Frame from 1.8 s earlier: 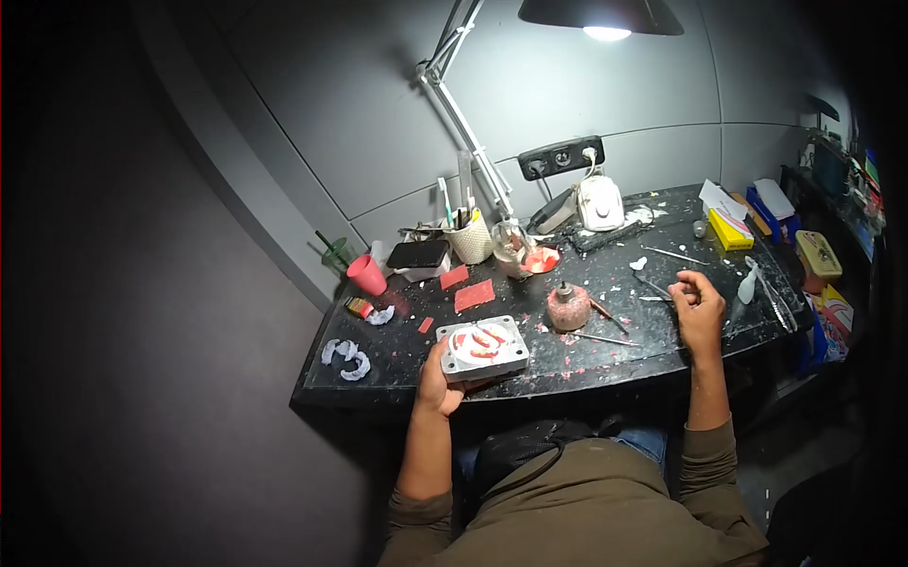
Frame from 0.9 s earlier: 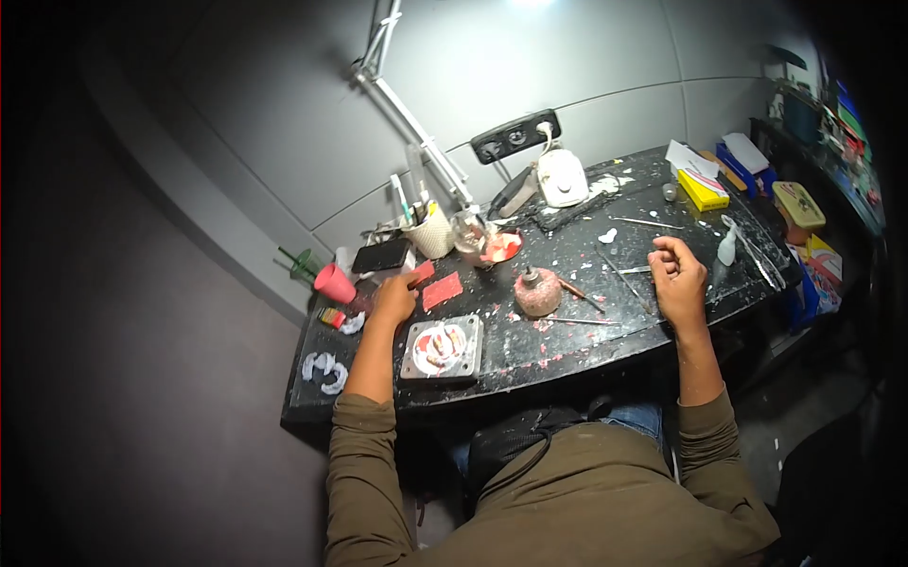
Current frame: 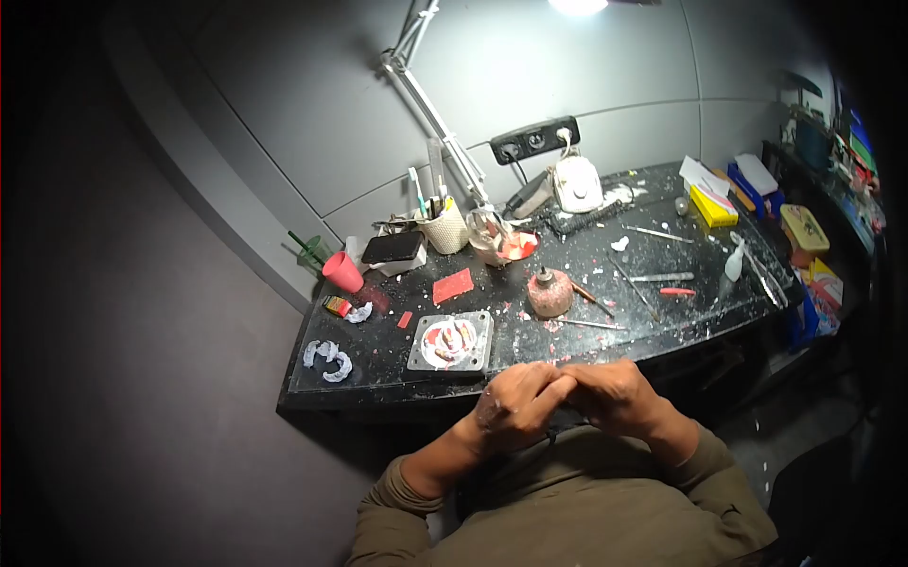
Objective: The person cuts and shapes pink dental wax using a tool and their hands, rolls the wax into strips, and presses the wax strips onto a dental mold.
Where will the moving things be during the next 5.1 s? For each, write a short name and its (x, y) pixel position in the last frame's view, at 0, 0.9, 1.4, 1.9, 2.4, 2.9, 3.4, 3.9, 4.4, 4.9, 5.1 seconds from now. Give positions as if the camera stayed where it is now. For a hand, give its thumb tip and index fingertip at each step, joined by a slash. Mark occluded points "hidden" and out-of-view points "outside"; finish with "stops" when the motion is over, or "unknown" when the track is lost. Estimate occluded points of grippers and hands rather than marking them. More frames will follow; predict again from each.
pink wax sheet: (467, 298) (602, 382) (632, 358) (615, 366) (567, 415) (552, 413) (549, 398) (585, 286) (558, 259) stops
left hand: (556, 392)/(568, 377) (591, 391)/(588, 396) (506, 355)/(445, 329) (463, 386)/(419, 339) (552, 414)/(541, 422) (542, 406)/(539, 423) (509, 376)/(518, 394) (459, 366)/(473, 363) (409, 329)/(389, 320) stops
right hand: (564, 406)/(556, 368) (605, 407)/(609, 370) (632, 385)/(639, 348) (613, 392)/(621, 354) (576, 401)/(578, 381) (567, 436)/(551, 388) (561, 423)/(555, 374) (583, 313)/(588, 270) (556, 265)/(562, 243) stops

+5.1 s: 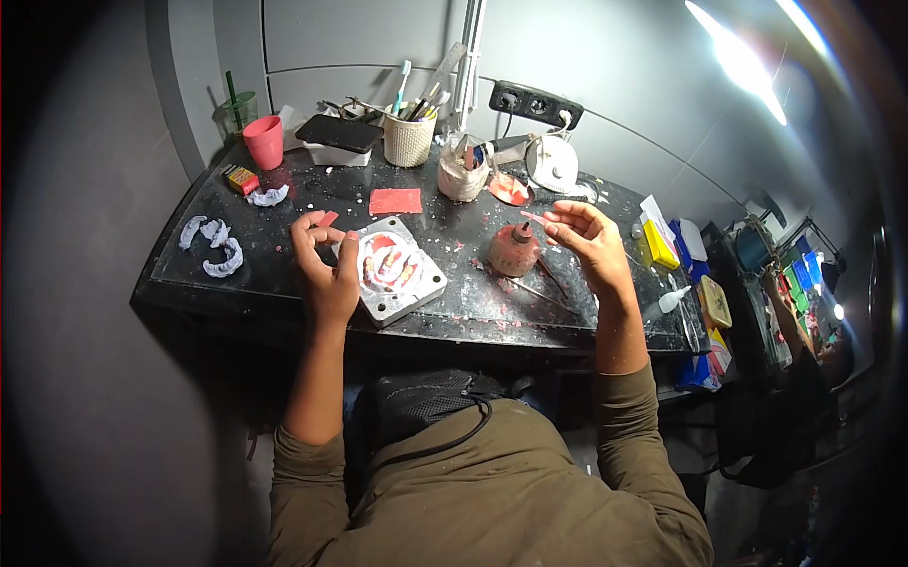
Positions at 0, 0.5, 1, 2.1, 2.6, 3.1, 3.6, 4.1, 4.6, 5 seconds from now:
pink wax sheet: (536, 218) (542, 222) (538, 222) (528, 220) (530, 217) (554, 213) (548, 225) (537, 221) stops
right hand: (550, 226)/(555, 206) (557, 230)/(561, 207) (552, 227)/(555, 212) (538, 221)/(541, 206) (546, 223)/(547, 204) (588, 206)/(573, 209) (561, 211)/(554, 222) (550, 214)/(542, 217) stops

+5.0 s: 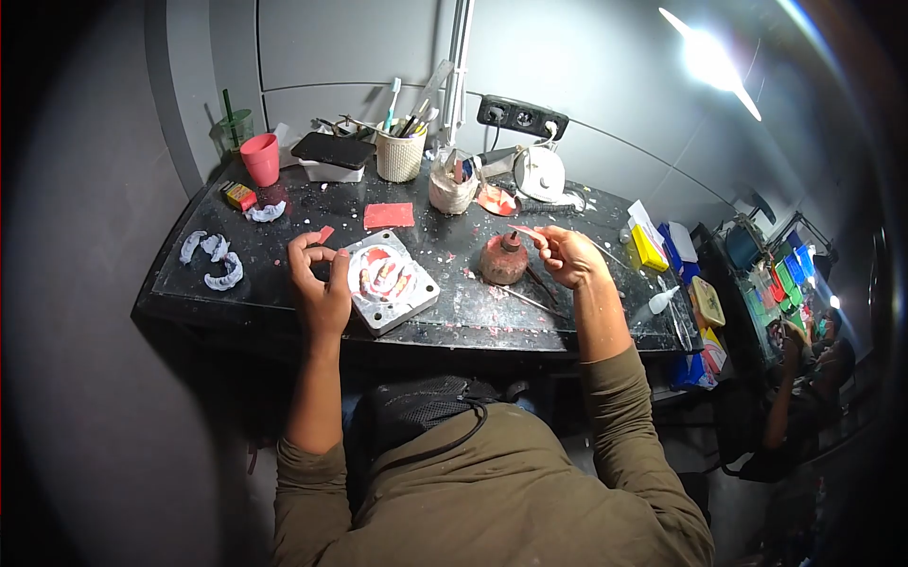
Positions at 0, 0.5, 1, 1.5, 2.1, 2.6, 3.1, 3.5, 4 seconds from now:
pink wax sheet: (526, 232) (534, 232) (518, 229) (513, 345) (508, 393) (634, 329) (620, 344) stops
left hand: (340, 252)/(321, 235) (340, 252)/(321, 236) (339, 252)/(322, 237) (510, 357)/(513, 321) (494, 384)/(505, 380) (627, 334)/(629, 333) (612, 349)/(610, 349) (610, 346)/(612, 346) (612, 348)/(615, 337)
right hand: (540, 227)/(533, 231) (547, 225)/(537, 229) (530, 218)/(518, 221) (510, 308)/(524, 337) (520, 400)/(526, 388) (640, 345)/(642, 333) (619, 356)/(626, 350) (624, 355)/(629, 350) (625, 351)/(630, 345)

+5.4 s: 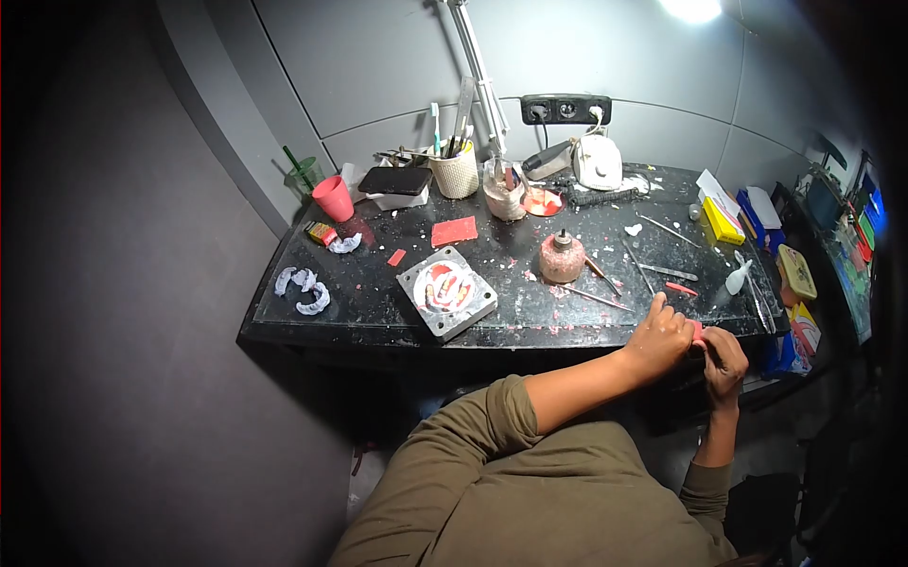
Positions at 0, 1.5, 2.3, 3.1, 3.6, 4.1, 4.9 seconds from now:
flat metal wax knife: (667, 271) (667, 271) (667, 271) (667, 271) (667, 271) (703, 285) (766, 314)
left hand: (682, 334)/(679, 332) (670, 335)/(673, 325) (668, 337)/(672, 328) (660, 333)/(671, 322) (675, 340)/(681, 322) (674, 343)/(672, 337) (686, 343)/(687, 318)
right hand: (699, 342)/(706, 335) (692, 344)/(695, 338) (690, 346)/(700, 339) (695, 350)/(697, 341) (695, 348)/(695, 337) (658, 269)/(660, 264) (750, 307)/(741, 294)

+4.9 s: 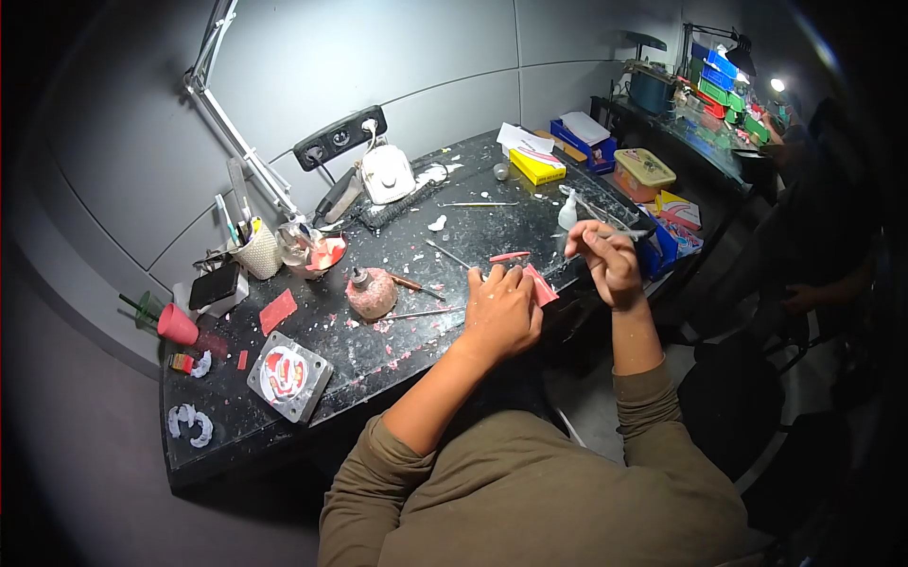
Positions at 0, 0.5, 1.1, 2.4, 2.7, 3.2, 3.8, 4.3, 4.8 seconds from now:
flat metal wax knife: (610, 235) (563, 291) (552, 294) (569, 293) (575, 298) (584, 302) (618, 287) (566, 259) (559, 244)
left hand: (536, 306)/(526, 282) (536, 300)/(523, 278) (534, 299)/(523, 283) (537, 297)/(526, 261) (536, 299)/(523, 264) (536, 297)/(523, 263) (536, 296)/(523, 264) (535, 298)/(518, 271) (535, 309)/(525, 288)
right hand: (588, 238)/(571, 231) (537, 284)/(534, 273) (533, 281)/(529, 272) (553, 286)/(547, 279) (556, 289)/(551, 280) (565, 292)/(564, 285) (601, 271)/(590, 271) (561, 259)/(568, 259) (568, 259)/(566, 241)

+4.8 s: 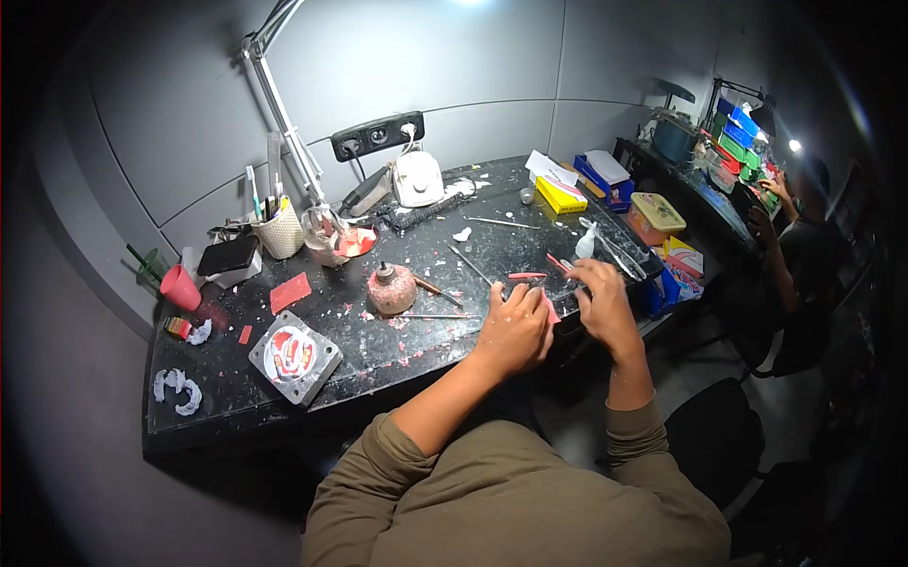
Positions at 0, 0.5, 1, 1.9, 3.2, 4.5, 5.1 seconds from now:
right hand: (582, 286)/(583, 268) (551, 325)/(553, 316) (556, 313)/(556, 306) (548, 315)/(551, 308) (550, 313)/(551, 306) (557, 312)/(563, 304) (549, 317)/(554, 312)

